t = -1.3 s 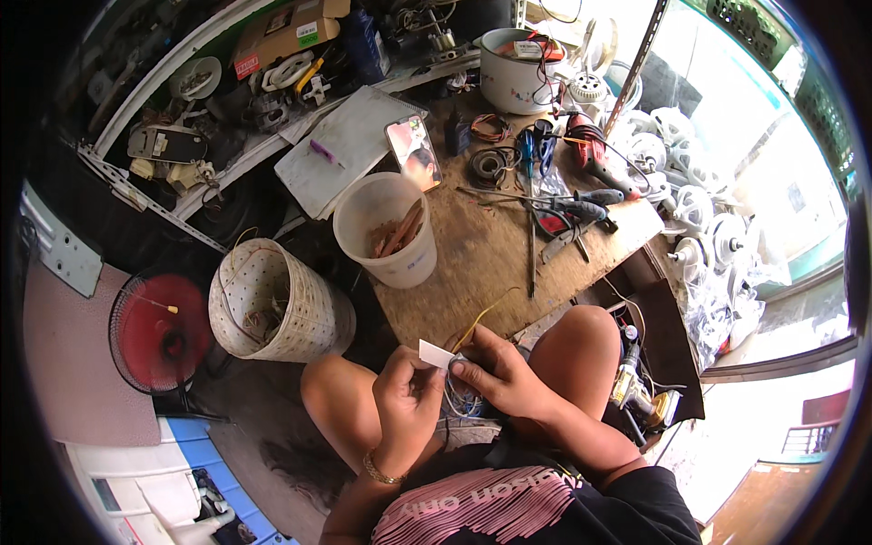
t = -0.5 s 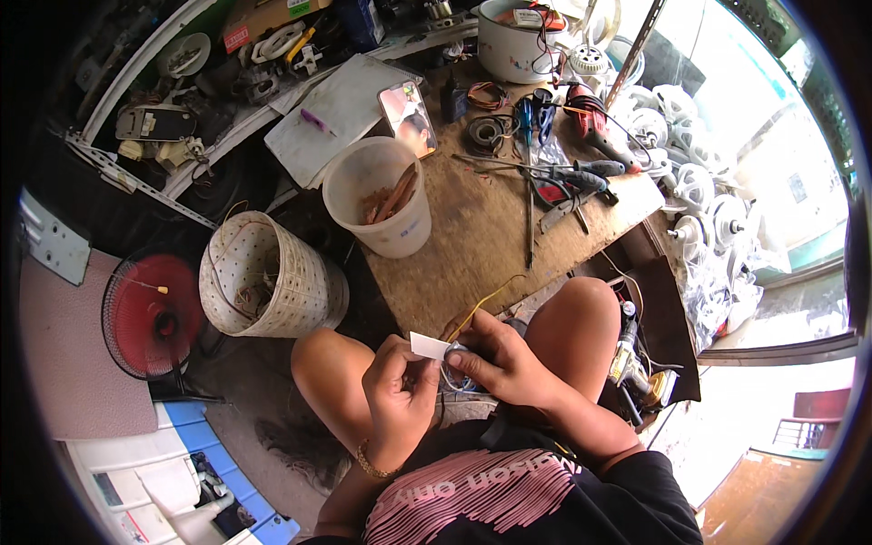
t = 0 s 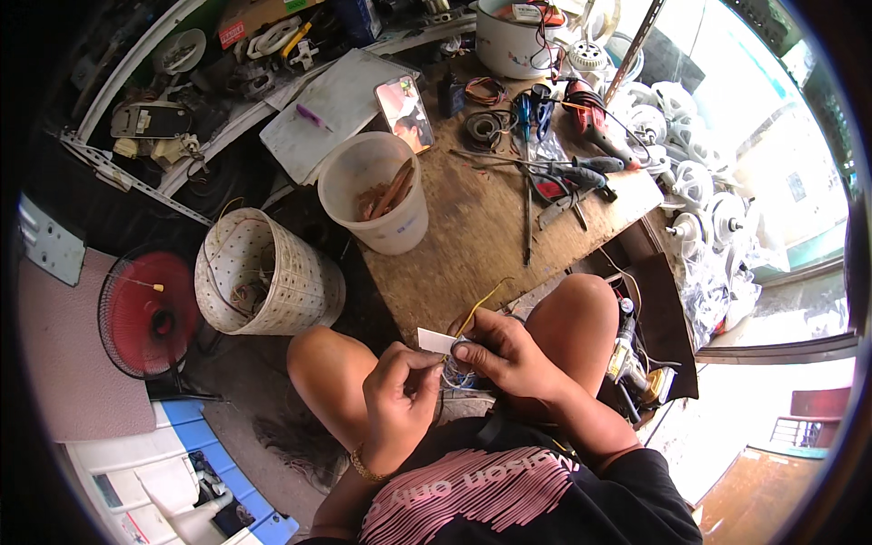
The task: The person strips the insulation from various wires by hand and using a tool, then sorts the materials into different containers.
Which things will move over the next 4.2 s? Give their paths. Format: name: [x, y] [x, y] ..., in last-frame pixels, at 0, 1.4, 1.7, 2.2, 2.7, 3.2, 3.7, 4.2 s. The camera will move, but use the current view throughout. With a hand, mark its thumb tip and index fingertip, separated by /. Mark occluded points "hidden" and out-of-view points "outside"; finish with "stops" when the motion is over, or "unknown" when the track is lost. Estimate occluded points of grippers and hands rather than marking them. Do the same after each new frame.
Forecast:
utility knife with red handle: [451, 346] [450, 356] [448, 360] [518, 261] [431, 362] [430, 357] [438, 357] [436, 360]
thin yellow wire: [465, 324] [455, 340] [447, 352] [413, 381] [421, 375] [432, 347] [445, 343] [445, 344]
left hand: [440, 365]/[430, 367] [430, 380]/[435, 381] [423, 386]/[428, 395] [391, 411]/[390, 426] [407, 393]/[410, 403] [426, 375]/[431, 366] [436, 372]/[436, 362] [432, 374]/[429, 363]
right hand: [455, 352]/[454, 342] [455, 356]/[456, 355] [454, 354]/[451, 348] [507, 266]/[497, 260] [434, 365]/[423, 349] [436, 362]/[426, 350] [443, 360]/[440, 344] [443, 363]/[437, 347]

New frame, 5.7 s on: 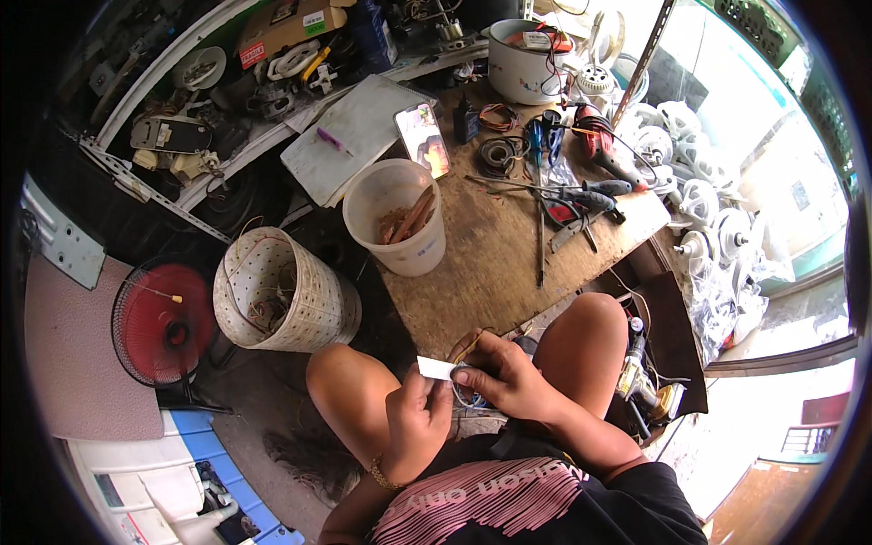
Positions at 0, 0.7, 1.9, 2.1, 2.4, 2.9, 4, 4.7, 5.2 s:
utility knife with red handle: [450, 371] [450, 367] [481, 326] [466, 314] [452, 363] [439, 371] [508, 289] [448, 372] [464, 364]
thin yellow wire: [459, 357] [457, 355] [454, 365] [439, 359] [437, 344] [448, 353] [434, 374] [441, 386] [436, 389]
left hand: [446, 380]/[443, 373] [446, 379]/[443, 374] [441, 386]/[448, 374] [432, 378]/[436, 370] [424, 372]/[426, 369] [431, 381]/[429, 371] [425, 399]/[430, 397] [432, 394]/[439, 390] [430, 397]/[436, 398]
right hand: [456, 375]/[458, 363] [456, 370]/[459, 362] [450, 343]/[455, 341] [446, 333]/[450, 318] [459, 367]/[454, 342] [449, 378]/[448, 354] [504, 303]/[496, 291] [452, 374]/[449, 366] [467, 365]/[459, 341]

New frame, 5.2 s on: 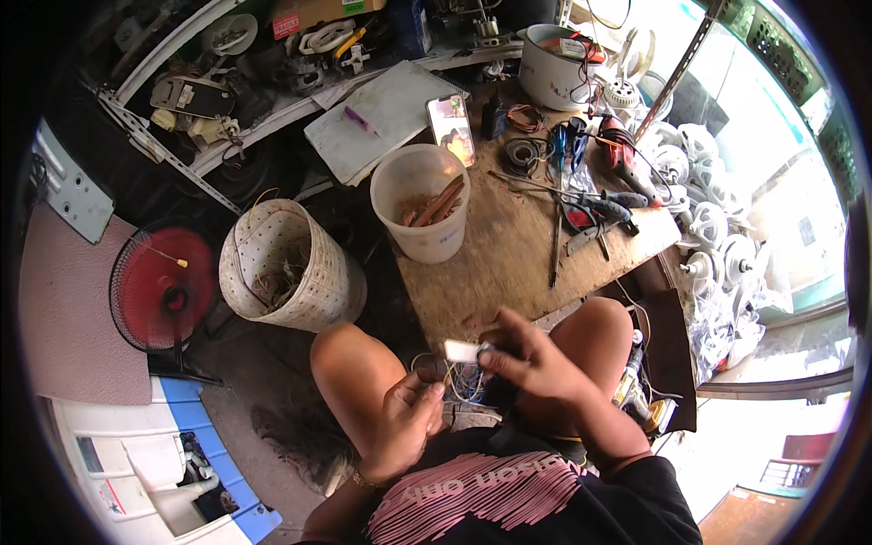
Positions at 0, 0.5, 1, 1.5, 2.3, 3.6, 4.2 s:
utility knife with red handle: [478, 353] [463, 363] [474, 364] [472, 362] [470, 366] [509, 336] [466, 365]
thin yellow wire: [447, 376] [451, 381] [451, 381] [461, 381] [461, 380] [460, 390] [454, 411]
left hand: [440, 383]/[446, 386] [445, 386]/[454, 386] [445, 385]/[452, 389] [455, 392]/[461, 394] [454, 387]/[461, 391] [452, 377]/[455, 368] [459, 363]/[461, 366]
right hand: [481, 354]/[475, 330] [468, 367]/[467, 352] [477, 362]/[470, 347] [475, 365]/[473, 357] [473, 369]/[469, 358] [480, 343]/[483, 334] [472, 365]/[474, 342]

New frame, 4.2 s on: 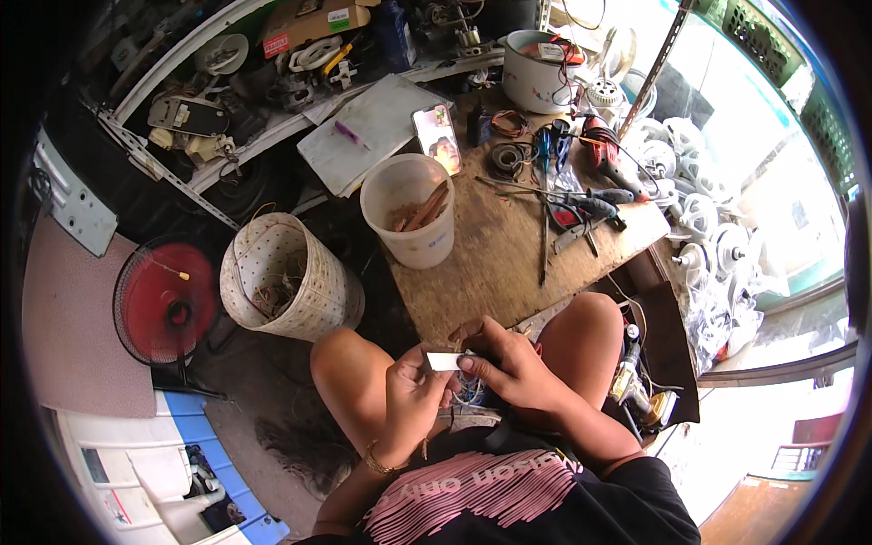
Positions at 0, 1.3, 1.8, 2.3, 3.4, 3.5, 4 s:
utility knife with red handle: [458, 361] [502, 326] [473, 346] [484, 371] [607, 296] [596, 298] [526, 342]
thin yellow wire: [448, 406] [425, 412] [437, 387] [474, 398] [288, 381] [312, 375] [459, 351]
left hand: [451, 360]/[453, 362] [434, 360]/[435, 360] [441, 347]/[441, 344] [428, 329]/[436, 330] [234, 345]/[244, 352] [240, 341]/[251, 348] [433, 364]/[440, 356]
right hand: [463, 361]/[465, 339] [484, 330]/[470, 305] [465, 347]/[453, 333] [461, 361]/[457, 359] [630, 236]/[624, 248] [623, 235]/[617, 245] [532, 259]/[525, 259]

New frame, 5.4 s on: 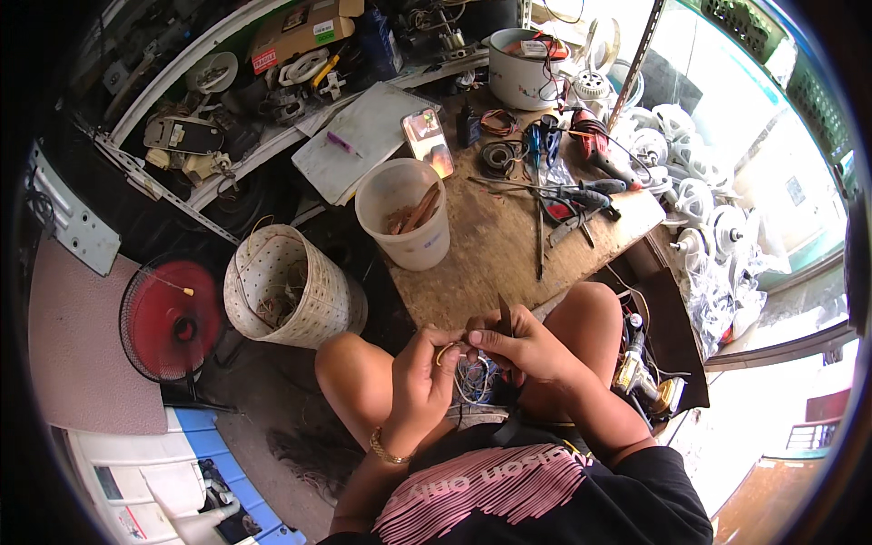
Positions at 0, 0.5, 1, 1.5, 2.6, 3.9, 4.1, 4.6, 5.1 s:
utility knife with red handle: [507, 327] [505, 336] [505, 368] [498, 346] [500, 335] [493, 349] [499, 364] [478, 344] [479, 319]
thin yellow wire: [444, 349] [461, 343] [463, 338] [485, 334] [486, 337] [458, 352] [411, 325] [438, 353] [443, 330]
left hand: [464, 350]/[456, 339] [462, 343]/[455, 340] [459, 346]/[455, 344] [481, 334]/[477, 334] [475, 332]/[474, 328] [447, 346]/[436, 338] [400, 330]/[389, 324] [421, 331]/[406, 327] [439, 337]/[431, 324]
right hand: [468, 343]/[467, 356] [467, 346]/[473, 340] [491, 345]/[489, 330] [503, 355]/[511, 349] [500, 342]/[506, 337] [472, 361]/[474, 357] [486, 383]/[483, 359] [449, 357]/[451, 346] [450, 332]/[447, 330]

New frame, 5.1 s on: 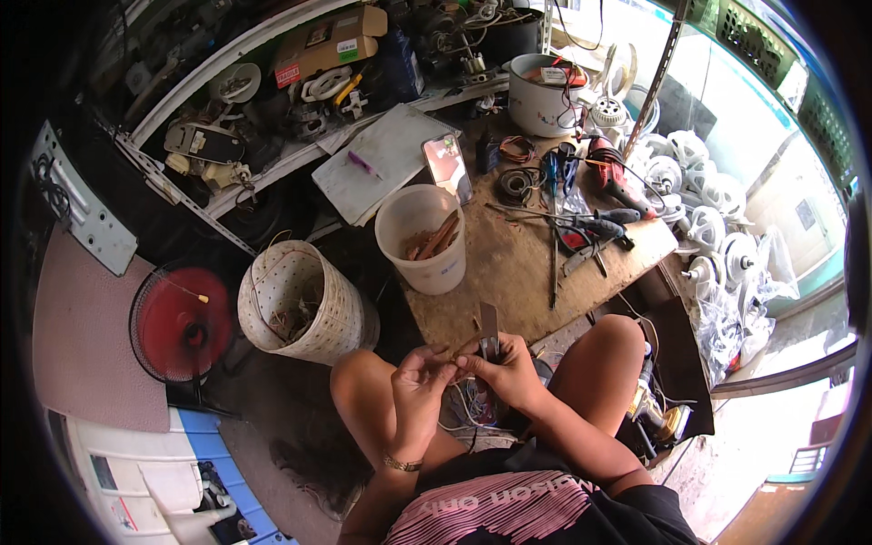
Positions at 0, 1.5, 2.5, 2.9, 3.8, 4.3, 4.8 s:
utility knife with red handle: [489, 347] [478, 314] [534, 309] [524, 318] [461, 340] [321, 282] [287, 271]
thin yellow wire: [454, 357] [457, 314] hidden hidden hidden hidden hidden
tangled bundle of multicolored wires: hidden [284, 312] [301, 318] [304, 319] [257, 276] [258, 262] [256, 256]
left hand: [449, 363]/[443, 350] [452, 326]/[455, 309] [311, 194]/[308, 193] [327, 334]/[317, 309] [237, 279]/[245, 262] [237, 269]/[252, 257] [248, 260]/[261, 251]
right hand: [460, 359]/[458, 357] [450, 322]/[453, 319] [530, 277]/[525, 280] [519, 292]/[512, 283] [445, 346]/[441, 342] [308, 297]/[309, 281] [272, 284]/[268, 246]

